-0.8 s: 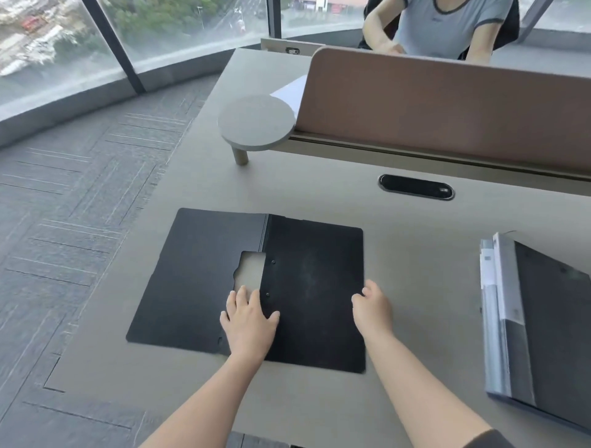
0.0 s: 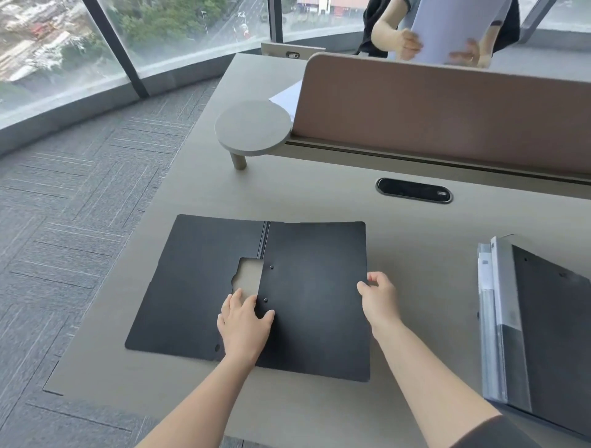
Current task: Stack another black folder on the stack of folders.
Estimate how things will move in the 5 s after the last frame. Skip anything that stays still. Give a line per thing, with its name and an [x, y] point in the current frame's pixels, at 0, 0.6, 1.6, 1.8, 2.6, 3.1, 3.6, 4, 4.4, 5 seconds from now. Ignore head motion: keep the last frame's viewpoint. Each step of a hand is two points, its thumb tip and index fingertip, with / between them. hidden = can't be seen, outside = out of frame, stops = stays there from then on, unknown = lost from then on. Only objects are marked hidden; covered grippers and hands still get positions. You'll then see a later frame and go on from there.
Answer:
black folder with spine cutout: [282, 296] [334, 252] [389, 290] [394, 296] [487, 311] [560, 327] [564, 340] [554, 340] [552, 341] [470, 317]
stack of black and grey folders: [545, 333] [545, 333] [545, 333] [545, 333] [545, 333] [545, 333] [545, 333] [545, 333] [548, 346] [468, 322]
left hand: [269, 309]/[256, 298] [260, 239]/[246, 228] [355, 304]/[357, 282] [358, 304]/[360, 283] [443, 301]/[443, 287] [521, 311]/[516, 301] [522, 316]/[513, 312] [526, 315]/[498, 299] [519, 312]/[477, 295] [443, 295]/[405, 284]
right hand: [362, 286]/[360, 281] [400, 253]/[406, 248] [454, 273]/[452, 264] [458, 287]/[460, 272] [558, 314]/[558, 297] outside outside outside outside [530, 336]/[515, 317]

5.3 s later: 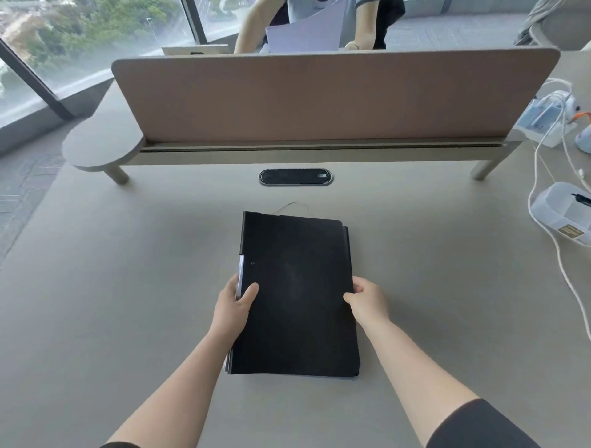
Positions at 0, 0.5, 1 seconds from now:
right hand: [351, 300]/[340, 288] [349, 300]/[337, 282] [348, 295]/[357, 282]

